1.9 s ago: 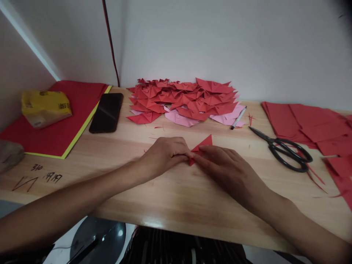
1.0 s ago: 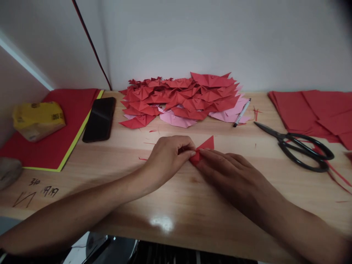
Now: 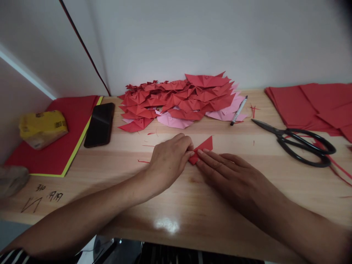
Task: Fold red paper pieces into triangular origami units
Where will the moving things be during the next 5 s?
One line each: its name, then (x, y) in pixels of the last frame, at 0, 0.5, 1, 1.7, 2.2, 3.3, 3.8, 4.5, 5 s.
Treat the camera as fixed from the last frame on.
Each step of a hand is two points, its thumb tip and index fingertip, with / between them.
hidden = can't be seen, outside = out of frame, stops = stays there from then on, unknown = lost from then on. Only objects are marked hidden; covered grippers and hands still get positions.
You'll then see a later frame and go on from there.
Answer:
small folded red paper piece: (201, 150) (205, 152) (213, 162) (204, 155) (203, 157) (202, 157) (201, 157) stops
left hand: (190, 152)/(189, 154) (188, 149)/(193, 151) (199, 169)/(206, 174) (200, 156)/(198, 161) (199, 160)/(195, 162) (199, 159)/(194, 162) (196, 158)/(194, 161) (190, 158)/(194, 157) (190, 159)/(194, 157)
right hand: (219, 176)/(197, 163) (220, 154)/(209, 143) (221, 153)/(219, 156) (212, 158)/(208, 159) (207, 159)/(208, 161) (209, 159)/(210, 159) (207, 158)/(209, 157) (209, 158)/(207, 156) (211, 159)/(208, 156)

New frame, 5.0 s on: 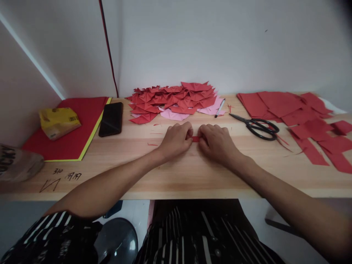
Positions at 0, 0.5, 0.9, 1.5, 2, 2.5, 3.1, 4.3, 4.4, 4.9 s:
left hand: (189, 139)/(192, 137) (187, 139)/(190, 138) (189, 139)/(192, 138) (190, 143)/(188, 145) (190, 143)/(188, 144) (189, 143)/(187, 144) (187, 144)/(187, 144) (188, 139)/(190, 138) (188, 139)/(190, 138) (185, 145)/(187, 141)
right hand: (204, 139)/(201, 138) (203, 139)/(201, 138) (200, 137)/(200, 137) (202, 137)/(201, 137) (203, 138)/(201, 137) (199, 138)/(201, 137) (202, 137)/(201, 137) (201, 137)/(194, 134) (200, 143)/(192, 138) (200, 150)/(191, 141)

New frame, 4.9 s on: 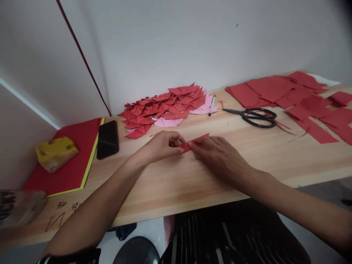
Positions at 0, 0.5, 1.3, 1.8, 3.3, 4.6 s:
small folded red paper piece: (191, 144) (195, 141) (198, 141) (199, 140) (200, 139) (196, 142)
left hand: (183, 152)/(185, 147) (185, 142)/(188, 143) (188, 142)/(190, 143) (188, 141)/(189, 140) (189, 154)/(194, 148) (182, 158)/(186, 152)
right hand: (201, 153)/(190, 146) (202, 157)/(187, 148) (207, 159)/(192, 149) (206, 160)/(193, 149) (207, 159)/(195, 153) (204, 156)/(188, 147)

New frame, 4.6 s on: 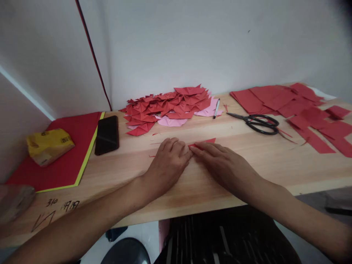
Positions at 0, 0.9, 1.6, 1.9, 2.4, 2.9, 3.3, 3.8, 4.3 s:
left hand: (186, 159)/(190, 152) (189, 160)/(191, 158) (189, 163)/(193, 159) (188, 164)/(193, 159) (188, 164)/(194, 158) (188, 163)/(193, 158) (189, 163)/(193, 159) (196, 156)/(195, 145) (192, 151)/(189, 146)
right hand: (209, 158)/(193, 148) (209, 159)/(192, 151) (208, 162)/(194, 153) (211, 161)/(207, 146) (202, 167)/(197, 149) (199, 175)/(192, 154) (213, 168)/(205, 151) (213, 150)/(213, 148) (208, 154)/(211, 155)

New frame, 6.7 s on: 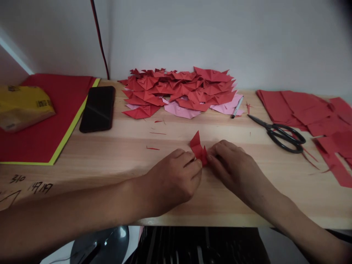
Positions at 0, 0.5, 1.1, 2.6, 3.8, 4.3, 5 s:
small folded red paper piece: (199, 150) (201, 151) (207, 154) (208, 149) (207, 145) stops
left hand: (198, 176)/(202, 173) (200, 176)/(207, 171) (205, 191)/(209, 175) (203, 184)/(214, 169) (203, 184)/(213, 166) (203, 186)/(211, 165) (203, 188)/(212, 164)
right hand: (211, 156)/(215, 165) (214, 160)/(213, 165) (220, 165)/(215, 166) (211, 159)/(223, 169) (214, 154)/(221, 162) (214, 154)/(221, 162) (216, 154)/(221, 160)

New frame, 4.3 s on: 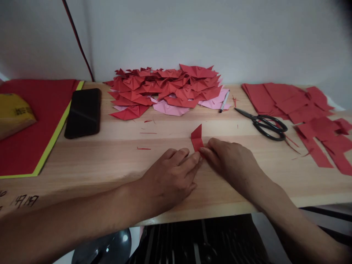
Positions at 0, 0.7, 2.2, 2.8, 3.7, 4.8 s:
left hand: (196, 181)/(202, 160) (195, 183)/(203, 159) (195, 182)/(204, 158) (203, 178)/(208, 157) (206, 176)/(207, 152) (212, 179)/(204, 149)
right hand: (204, 149)/(212, 156) (207, 149)/(212, 155) (207, 153)/(199, 146) (214, 154)/(204, 143) (210, 158)/(201, 145) (208, 162)/(203, 148)

